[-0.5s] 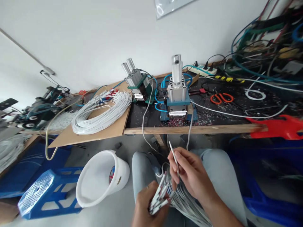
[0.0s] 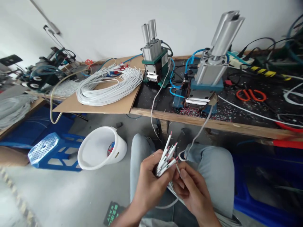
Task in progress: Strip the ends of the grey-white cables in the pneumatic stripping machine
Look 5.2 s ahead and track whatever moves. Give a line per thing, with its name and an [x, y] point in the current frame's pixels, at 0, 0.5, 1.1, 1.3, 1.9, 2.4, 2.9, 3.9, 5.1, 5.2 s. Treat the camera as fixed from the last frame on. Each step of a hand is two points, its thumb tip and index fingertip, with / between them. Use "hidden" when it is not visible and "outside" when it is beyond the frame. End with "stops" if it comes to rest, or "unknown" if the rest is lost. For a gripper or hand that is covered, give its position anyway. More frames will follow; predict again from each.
single grey-white cable: [179, 172] [175, 170] [171, 174] [170, 172] [170, 171] [172, 171] [169, 175] [168, 169] [174, 173] [173, 173]
left hand: [174, 164]/[175, 172] [170, 166]/[168, 171] [169, 165]/[168, 170] [168, 164]/[168, 170] [164, 166]/[165, 172] [164, 169]/[164, 169] [168, 170]/[165, 172] [167, 168]/[165, 168] [171, 168]/[171, 172] [173, 169]/[172, 172]
right hand: [181, 172]/[177, 181] [175, 177]/[171, 173] [172, 175]/[170, 171] [172, 174]/[169, 171] [170, 171]/[170, 182] [167, 173]/[166, 169] [172, 169]/[172, 182] [171, 172]/[167, 174] [175, 173]/[173, 175] [175, 173]/[173, 174]

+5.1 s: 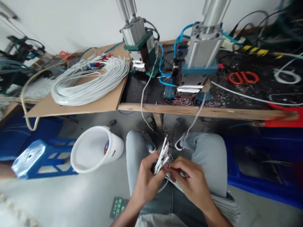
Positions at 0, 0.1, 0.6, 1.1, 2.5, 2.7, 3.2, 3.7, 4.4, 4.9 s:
bundle of grey-white cables: [161, 161] [161, 162] [160, 162] [161, 164] [150, 160] [150, 159] [153, 158] [154, 159] [154, 157] [156, 155]
single grey-white cable: [169, 170] [168, 170] [167, 168] [172, 166] [162, 159] [163, 159] [165, 159] [166, 160] [165, 158] [169, 154]
orange-handled scissors: [245, 79] [245, 79] [245, 79] [245, 79] [261, 100] [193, 172] [183, 169] [181, 169] [216, 167] [231, 141]
left hand: [165, 166]/[165, 170] [167, 166]/[166, 170] [168, 165]/[164, 169] [170, 166]/[171, 164] [158, 164]/[161, 163] [159, 162]/[162, 162] [161, 162]/[164, 162] [163, 164]/[165, 166] [163, 161]/[164, 162] [166, 156]/[169, 158]
right hand: [169, 170]/[168, 172] [169, 170]/[168, 172] [174, 174]/[167, 165] [174, 172]/[173, 168] [241, 101]/[248, 96] [184, 170]/[189, 161] [176, 167]/[183, 164] [175, 164]/[182, 164] [200, 162]/[208, 162] [216, 133]/[227, 122]

